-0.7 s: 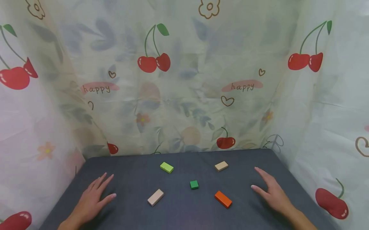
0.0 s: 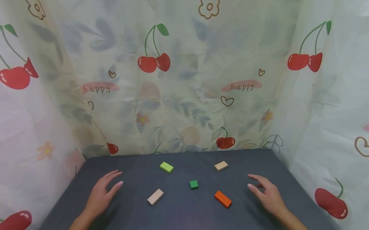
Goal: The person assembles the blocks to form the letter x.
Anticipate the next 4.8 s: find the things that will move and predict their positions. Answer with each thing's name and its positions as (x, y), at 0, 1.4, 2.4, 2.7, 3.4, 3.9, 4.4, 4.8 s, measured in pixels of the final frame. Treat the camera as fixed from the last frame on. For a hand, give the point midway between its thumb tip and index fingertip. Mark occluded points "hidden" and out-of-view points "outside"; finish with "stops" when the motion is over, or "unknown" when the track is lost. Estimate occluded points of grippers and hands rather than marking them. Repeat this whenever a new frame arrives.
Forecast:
left hand: (125, 175) (161, 174) (178, 174) (181, 175) (188, 174) (191, 176) (193, 177) (194, 179)
right hand: (245, 177) (230, 179) (223, 181) (222, 182) (218, 184) (216, 187) (215, 190) (215, 192)

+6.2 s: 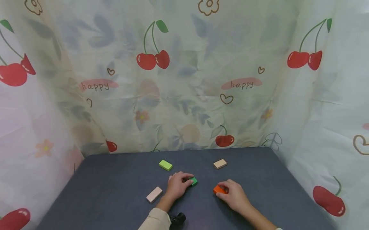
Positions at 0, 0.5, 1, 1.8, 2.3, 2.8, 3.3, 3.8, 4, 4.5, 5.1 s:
orange rectangular block: (220, 191) (218, 186) (216, 181) (213, 184) (212, 186) (211, 187) (209, 187) (207, 187) (205, 187) (202, 187) (200, 187)
right hand: (215, 187) (213, 182) (212, 177) (209, 180) (208, 181) (207, 182) (205, 182) (203, 183) (202, 183) (199, 184) (197, 184)

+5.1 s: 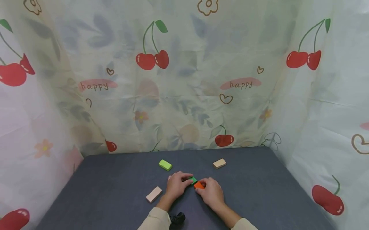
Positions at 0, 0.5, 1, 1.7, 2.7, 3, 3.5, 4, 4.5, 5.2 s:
left hand: (193, 175) (193, 175) (193, 175) (193, 176) (192, 175) (193, 178) (194, 183) (197, 186) stops
right hand: (197, 184) (196, 183) (195, 183) (195, 183) (198, 183) (199, 186) (199, 187) (200, 187) (202, 182) (206, 166)

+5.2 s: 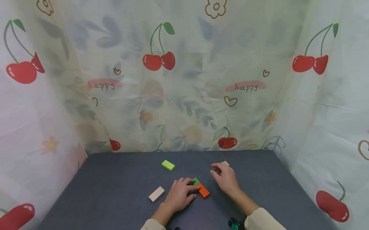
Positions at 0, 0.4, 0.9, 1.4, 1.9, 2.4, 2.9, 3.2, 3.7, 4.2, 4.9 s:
right hand: (210, 167) (210, 166) (212, 167) (214, 169) (216, 170) stops

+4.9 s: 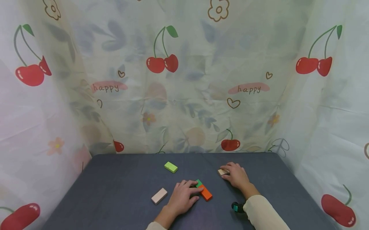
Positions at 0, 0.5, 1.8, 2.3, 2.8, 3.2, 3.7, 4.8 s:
tan wooden rectangular block: (224, 171) (223, 173) (220, 175) (218, 175) (215, 176) (212, 178) (208, 179) (205, 179)
right hand: (220, 170) (220, 172) (217, 174) (215, 175) (212, 175) (208, 176) (205, 177) (202, 178)

